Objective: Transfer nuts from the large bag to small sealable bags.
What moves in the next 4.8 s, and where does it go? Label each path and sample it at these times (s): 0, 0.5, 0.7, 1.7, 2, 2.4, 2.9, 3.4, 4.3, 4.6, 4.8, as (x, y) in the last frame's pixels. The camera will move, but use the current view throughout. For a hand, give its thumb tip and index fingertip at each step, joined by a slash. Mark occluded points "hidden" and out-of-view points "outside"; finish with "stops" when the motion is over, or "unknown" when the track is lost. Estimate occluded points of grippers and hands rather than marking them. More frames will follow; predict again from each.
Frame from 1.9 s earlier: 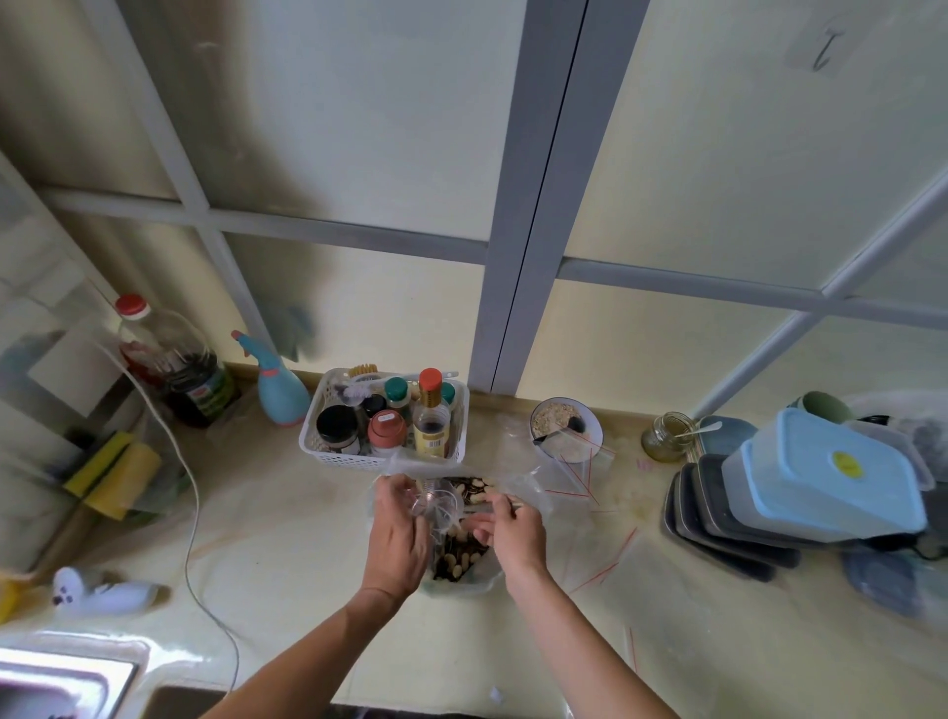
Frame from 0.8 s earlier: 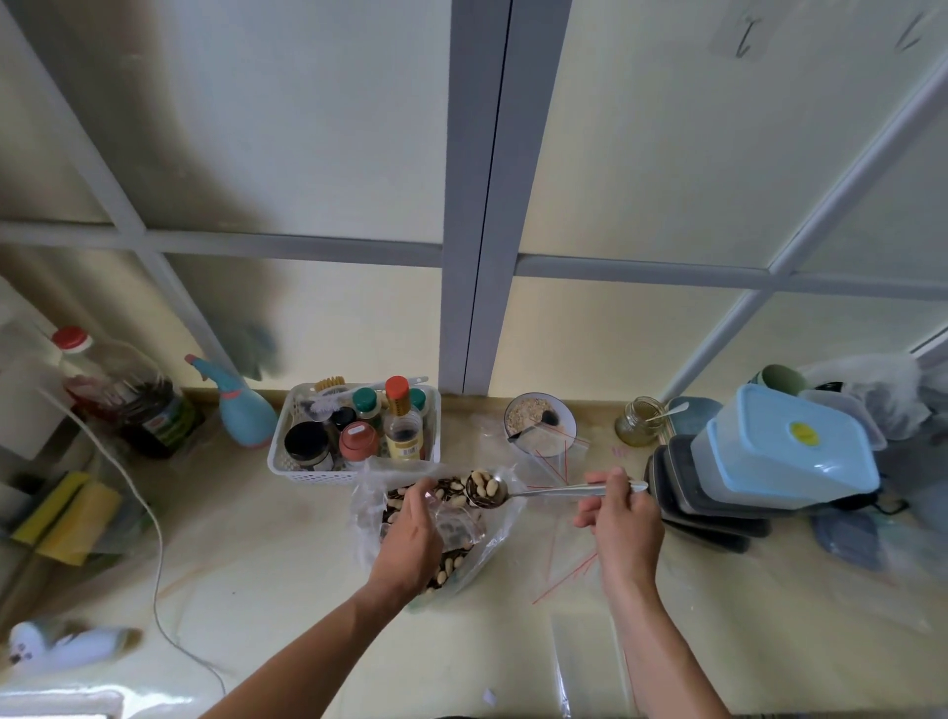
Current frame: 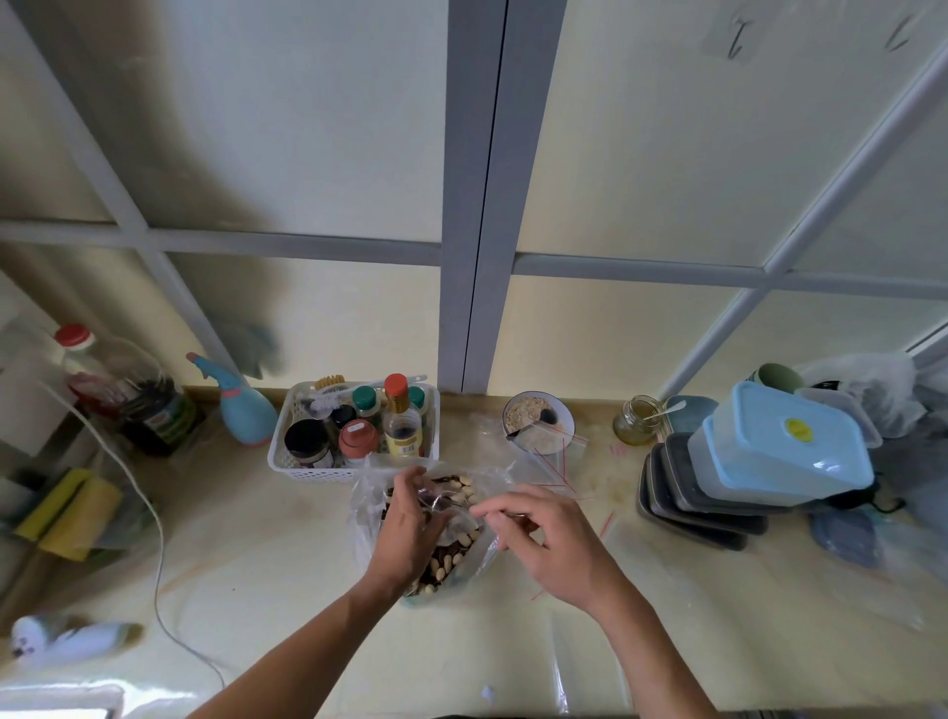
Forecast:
long metal spoon: (486, 511) (491, 470) (490, 493) (457, 525) (490, 494) (527, 465) (526, 477) (486, 523) (523, 529) stops
small clear zip bag: (444, 519) (432, 516) (418, 520) (403, 520) (409, 512) (429, 505) (419, 513) (424, 515) (429, 530) (433, 526) (427, 522)
left hand: (454, 511)/(427, 471) (416, 498)/(409, 484) (393, 500)/(399, 500) (388, 499)/(392, 494) (394, 509)/(400, 483) (420, 513)/(428, 471) (410, 491)/(407, 461) (422, 486)/(410, 460) (436, 496)/(430, 468) (438, 505)/(424, 461) (442, 516)/(403, 448)
right hand: (491, 512)/(473, 511) (532, 472)/(511, 468) (515, 489)/(497, 489) (491, 508)/(469, 516) (537, 478)/(513, 486) (594, 449)/(562, 457) (567, 452)/(543, 467) (520, 511)/(505, 515) (537, 521)/(547, 485) (454, 516)/(452, 492) (467, 504)/(463, 504)

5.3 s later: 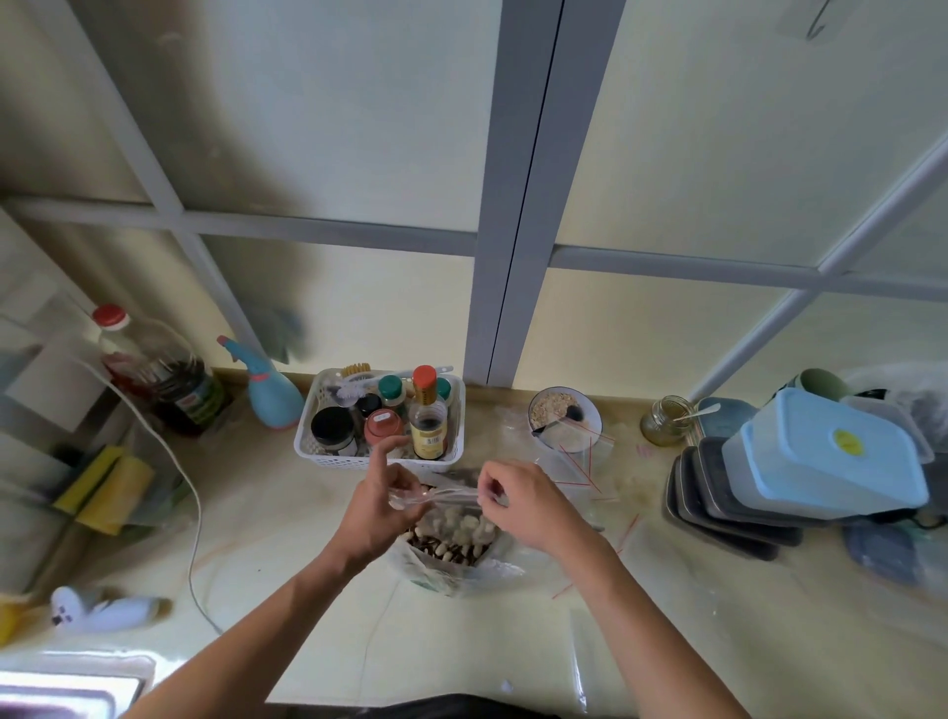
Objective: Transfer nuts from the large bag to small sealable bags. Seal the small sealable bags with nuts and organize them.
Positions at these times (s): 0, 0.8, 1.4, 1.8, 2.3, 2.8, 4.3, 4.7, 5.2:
small clear zip bag: (450, 517) (443, 507) (417, 503) (437, 515) (358, 466) (329, 507) (336, 497) stops
small clear zip bag: hidden hidden hidden hidden hidden (520, 456) (561, 468) (562, 466) (582, 455)
left hand: (436, 506)/(412, 445) (414, 485)/(413, 480) (377, 479)/(393, 467) (433, 502)/(440, 501) (360, 506)/(360, 488) (308, 510)/(296, 516) (446, 544)/(459, 536) (442, 548)/(457, 542) (434, 528)/(447, 524)
right hand: (491, 496)/(490, 503) (491, 474)/(495, 477) (466, 489)/(445, 475) (471, 523)/(448, 512) (353, 419)/(361, 438) (347, 448)/(349, 450) (585, 445)/(596, 461) (612, 467)/(612, 456) (622, 438)/(621, 436)

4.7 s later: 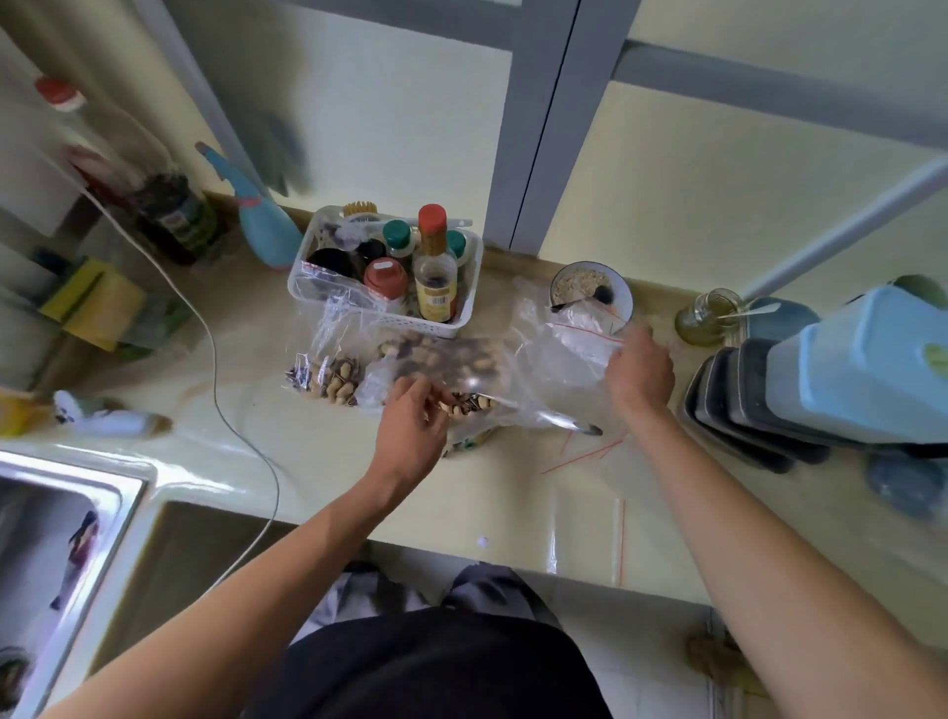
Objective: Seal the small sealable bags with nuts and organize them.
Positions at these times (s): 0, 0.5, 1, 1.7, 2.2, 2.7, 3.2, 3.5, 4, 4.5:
long metal spoon: (530, 411) (530, 411) (530, 411) (530, 411) (530, 411) (530, 411) (530, 411) (530, 411) (511, 406) (499, 375)
small clear zip bag: (578, 344) (604, 331) (434, 391) (414, 407) (412, 414) (368, 401) (366, 451) (365, 464) (422, 457) (423, 461)
left hand: (432, 409)/(449, 405) (424, 387)/(439, 385) (437, 397)/(437, 405) (421, 412)/(436, 420) (418, 420)/(408, 430) (375, 398)/(366, 397) (370, 416)/(369, 392) (398, 501)/(415, 380) (445, 479)/(433, 420) (452, 471)/(439, 417)
right hand: (634, 354)/(637, 343) (656, 320)/(654, 319) (455, 431)/(447, 416) (433, 408)/(436, 405) (442, 419)/(439, 427) (421, 406)/(415, 395) (407, 475)/(376, 425) (408, 484)/(367, 419) (562, 421)/(570, 404) (526, 372)/(526, 367)

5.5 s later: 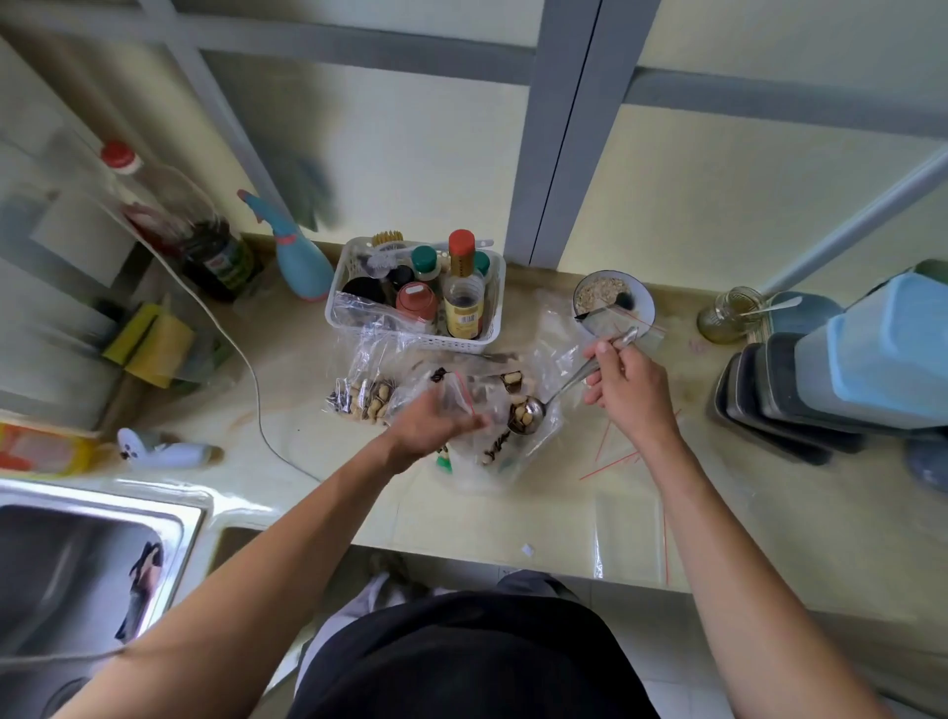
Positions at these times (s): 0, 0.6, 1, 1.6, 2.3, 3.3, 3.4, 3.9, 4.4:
long metal spoon: (572, 381) (562, 370) (520, 405) (550, 370) (511, 387) (519, 389) (533, 387) (534, 399) (510, 422)
small clear zip bag: (468, 422) (478, 427) (481, 421) (461, 414) (444, 433) (457, 429) (456, 425) (468, 420) (459, 408)
left hand: (496, 424)/(493, 401) (489, 447)/(461, 404) (502, 423)/(474, 391) (478, 418)/(452, 391) (460, 449)/(422, 407) (466, 440)/(432, 408) (467, 438)/(433, 407) (486, 434)/(450, 407) (479, 416)/(444, 385)
right hand: (605, 343)/(585, 360) (597, 336)/(576, 352) (511, 405)/(492, 405) (583, 374)/(566, 369) (497, 377)/(502, 379) (559, 376)/(541, 378) (578, 370)/(557, 372) (562, 373)/(539, 381) (507, 418)/(485, 419)

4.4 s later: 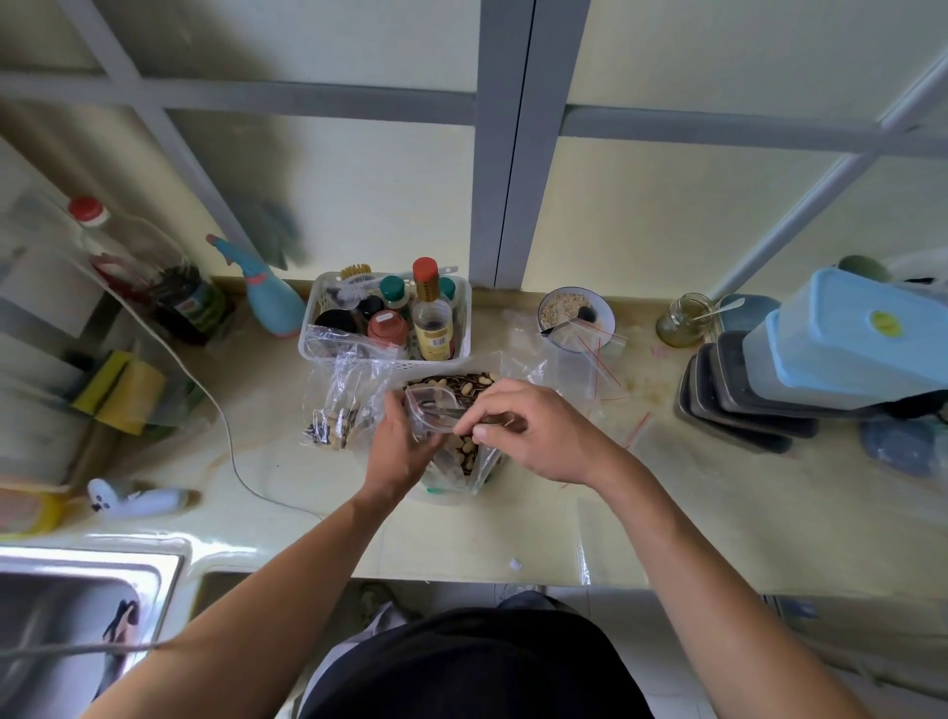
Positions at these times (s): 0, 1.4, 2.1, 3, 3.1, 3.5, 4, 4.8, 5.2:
long metal spoon: (471, 422) (460, 409) (502, 402) (495, 397) (477, 401) (465, 411) (502, 380) (457, 392) (467, 399)
small clear zip bag: (436, 427) (428, 440) (428, 438) (444, 435) (443, 435) (436, 430) (432, 444) (423, 443) (424, 444)
left hand: (455, 432)/(419, 406) (438, 460)/(403, 402) (437, 453)/(405, 415) (457, 439)/(427, 412) (454, 438)/(425, 411) (452, 428)/(419, 407) (451, 435)/(415, 408) (429, 436)/(402, 419) (434, 435)/(410, 416)
right hand: (478, 428)/(456, 430) (483, 395)/(470, 395) (537, 393)/(520, 396) (515, 378)/(495, 386) (489, 388)/(469, 392) (473, 411)/(455, 406) (516, 356)/(511, 368) (450, 385)/(444, 395) (491, 388)/(480, 390)

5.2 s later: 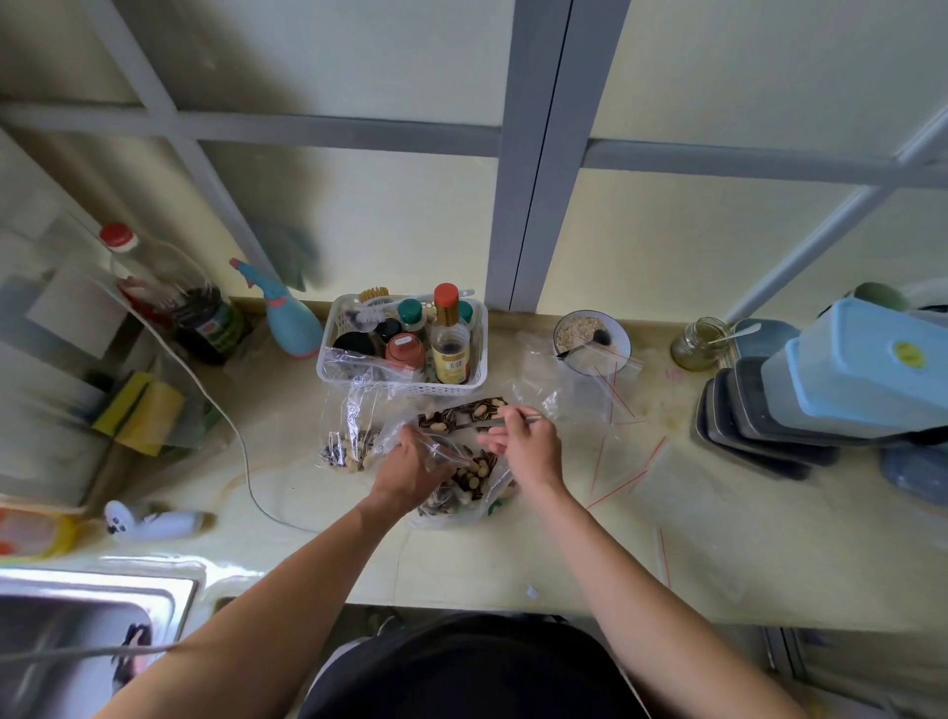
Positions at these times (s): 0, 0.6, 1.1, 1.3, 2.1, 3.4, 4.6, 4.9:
long metal spoon: (486, 424) (524, 419) (494, 438) (500, 402) (518, 430) (451, 407) (502, 427) (517, 440)
small clear zip bag: (441, 468) (448, 468) (453, 460) (447, 460) (445, 451) (325, 466) (337, 462) (340, 462)
left hand: (452, 460)/(428, 440) (465, 462)/(436, 431) (472, 459)/(438, 431) (465, 455)/(432, 428) (455, 456)/(419, 430) (330, 439)/(307, 435) (396, 429)/(367, 393) (415, 449)/(400, 416)
right hand: (510, 413)/(499, 415) (559, 397)/(540, 408) (512, 440)/(491, 441) (542, 388)/(524, 399) (536, 409)/(525, 421) (427, 379)/(436, 388) (572, 384)/(566, 401) (629, 409)/(614, 419)

